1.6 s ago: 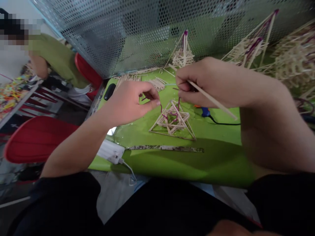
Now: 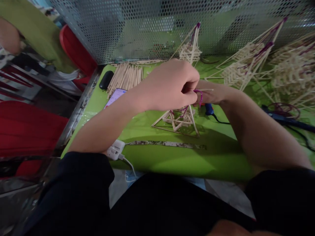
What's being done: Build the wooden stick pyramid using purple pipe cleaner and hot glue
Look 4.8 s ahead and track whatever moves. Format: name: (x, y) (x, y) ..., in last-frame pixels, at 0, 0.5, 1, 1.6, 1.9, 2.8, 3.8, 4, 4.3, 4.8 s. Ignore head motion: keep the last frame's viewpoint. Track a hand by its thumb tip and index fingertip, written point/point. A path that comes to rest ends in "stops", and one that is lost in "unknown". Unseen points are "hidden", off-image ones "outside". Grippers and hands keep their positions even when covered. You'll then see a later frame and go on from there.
purple pipe cleaner: (199, 96) (198, 93) (199, 91) (199, 91) (197, 97) (183, 102) (181, 104) stops
long wooden stick: hidden (229, 85) (246, 67) (245, 76) (231, 84) (231, 84) (222, 113) (215, 116) (211, 115) (211, 116)
left hand: (193, 96)/(186, 102) (191, 94)/(182, 97) (188, 87)/(179, 93) (194, 88)/(183, 95) (191, 92)/(182, 98) (170, 100)/(163, 101) (170, 100)/(171, 95) (169, 53)/(162, 57) unknown

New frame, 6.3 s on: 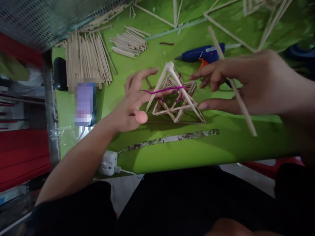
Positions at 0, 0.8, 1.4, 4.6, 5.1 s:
wooden stick pyramid with inner lattice: (173, 98) (174, 98) (174, 98) (166, 99) (165, 99)
long wooden stick: (232, 82) (228, 82) (224, 84) (210, 105) (210, 105)
left hand: (137, 131)/(165, 97) (124, 138)/(164, 97) (135, 138)/(173, 97) (163, 134)/(153, 102) (169, 128)/(166, 98)
right hand: (200, 113)/(217, 91) (196, 111)/(202, 95) (194, 113)/(195, 94) (193, 98)/(188, 89) (190, 105)/(185, 91)

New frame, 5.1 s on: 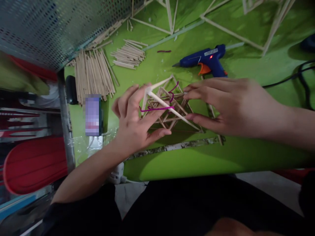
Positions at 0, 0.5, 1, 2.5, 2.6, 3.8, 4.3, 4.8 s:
blue hot glue gun: (205, 58) (205, 58) (205, 58) (205, 58) (205, 58) hidden (296, 22) (232, 85)
left hand: (171, 137)/(167, 106) (172, 140)/(169, 106) (165, 148)/(165, 134) (172, 131)/(173, 113) (173, 130)/(174, 113) (173, 130)/(174, 111) (170, 132)/(175, 111) (174, 134)/(176, 112)

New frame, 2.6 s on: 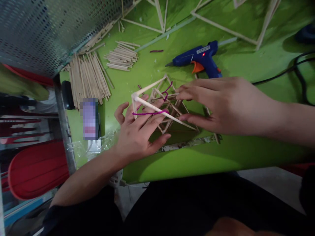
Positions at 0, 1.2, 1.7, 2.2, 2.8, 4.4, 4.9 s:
blue hot glue gun: (198, 56) hidden (281, 18) (224, 85) (219, 85) (229, 91) (231, 93)

